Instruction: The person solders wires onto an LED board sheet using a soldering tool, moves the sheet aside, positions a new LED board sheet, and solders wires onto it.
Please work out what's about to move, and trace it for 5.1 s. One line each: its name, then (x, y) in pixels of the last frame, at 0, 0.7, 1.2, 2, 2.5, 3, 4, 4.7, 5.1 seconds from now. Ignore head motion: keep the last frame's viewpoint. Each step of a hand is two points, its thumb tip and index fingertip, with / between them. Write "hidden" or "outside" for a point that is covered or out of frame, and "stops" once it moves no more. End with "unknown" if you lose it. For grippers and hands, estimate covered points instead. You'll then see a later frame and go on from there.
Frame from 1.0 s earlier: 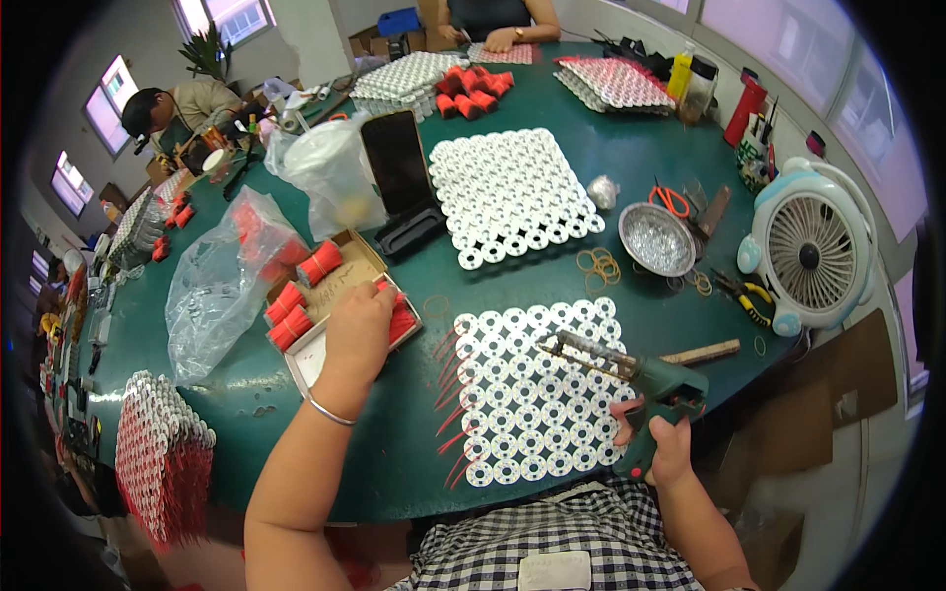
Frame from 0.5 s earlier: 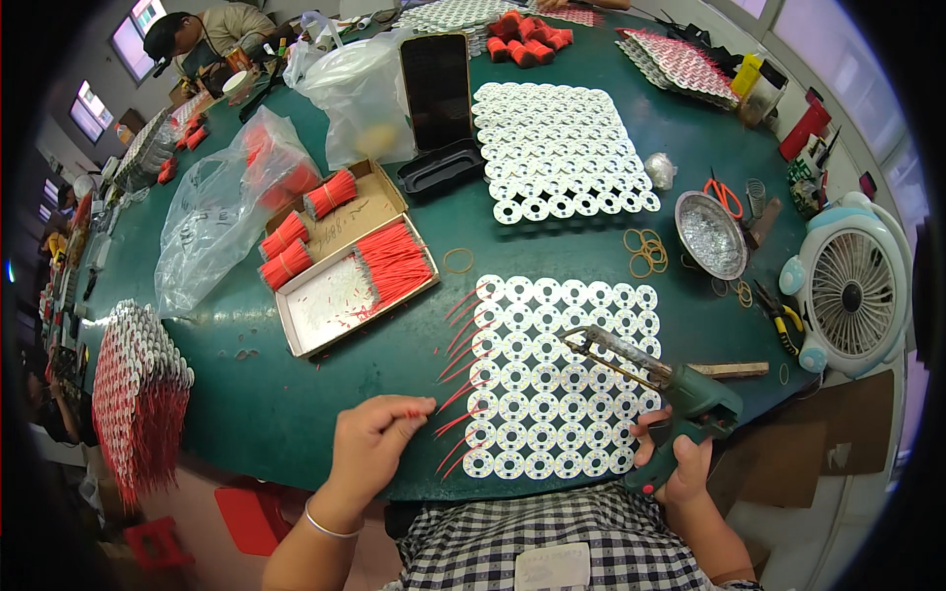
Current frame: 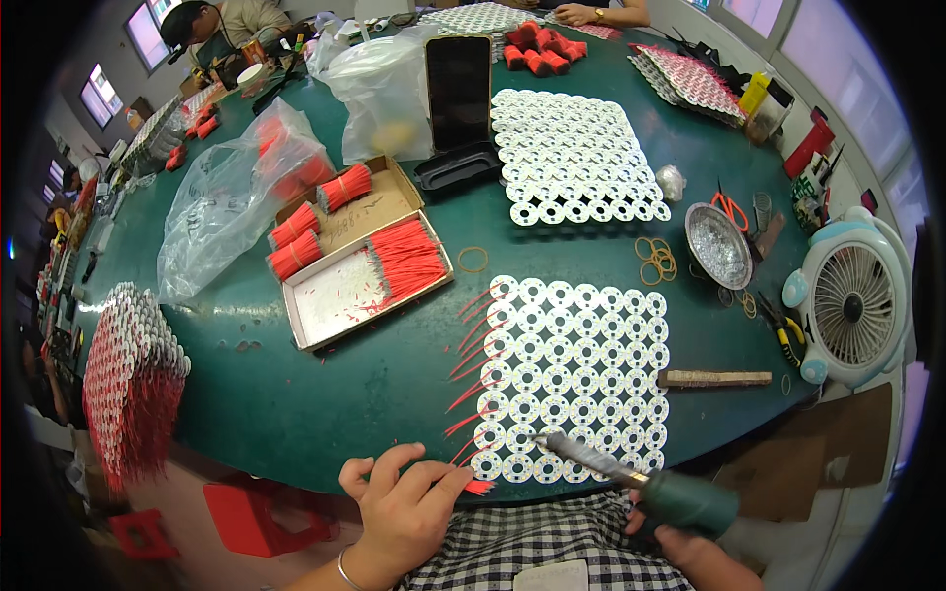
green soldering gun: (665, 492) (622, 508) (622, 512) (622, 516) (666, 501) (678, 474) (629, 496) (644, 501) (635, 503)
small bunch of red wires: (476, 485) (481, 474) (480, 474) (484, 481) (488, 480) (492, 477) (515, 449) (520, 456) (518, 459)
left hand: (448, 484)/(460, 470) (461, 484)/(470, 473) (458, 484)/(468, 474) (465, 491)/(473, 480) (466, 489)/(477, 480) (471, 479)/(482, 473) (497, 457)/(504, 453) stops
right hand: (651, 522)/(633, 495) (616, 533)/(615, 517) (615, 532)/(612, 517) (618, 536)/(609, 528) (636, 545)/(639, 507) (675, 513)/(663, 473) (625, 517)/(619, 509) (632, 526)/(628, 507) (627, 527)/(625, 513)

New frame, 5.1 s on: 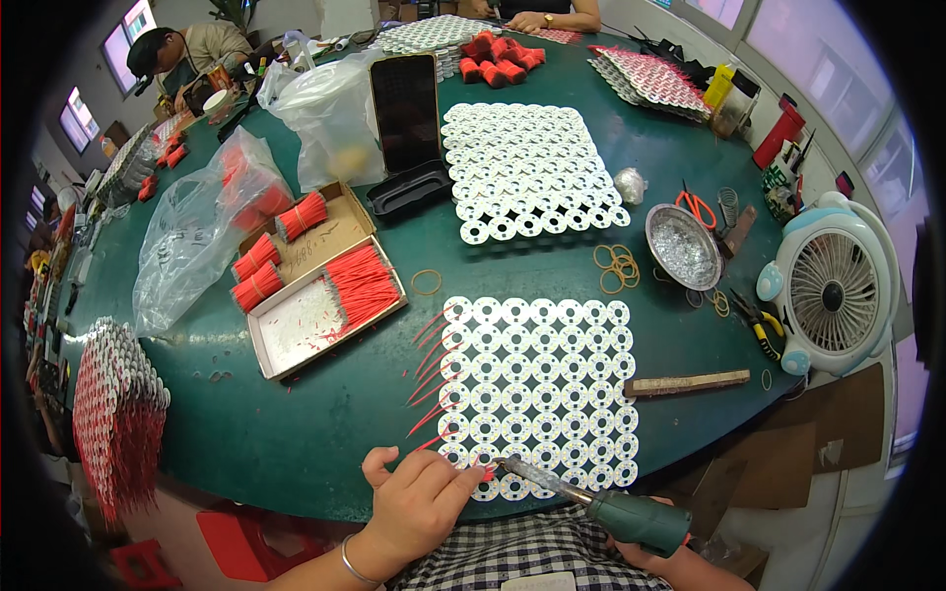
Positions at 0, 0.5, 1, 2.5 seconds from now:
green soldering gun: (615, 511) (616, 514) (623, 520) (623, 529)
small bunch of red wires: (486, 476) (486, 473) (473, 503) (482, 494)
left hand: (468, 481)/(476, 477) (469, 481)/(476, 473) (453, 512)/(460, 505) (460, 502)/(470, 498)
right hand: (608, 536)/(605, 522) (613, 537)/(606, 529) (613, 540)/(610, 531) (627, 525)/(613, 533)

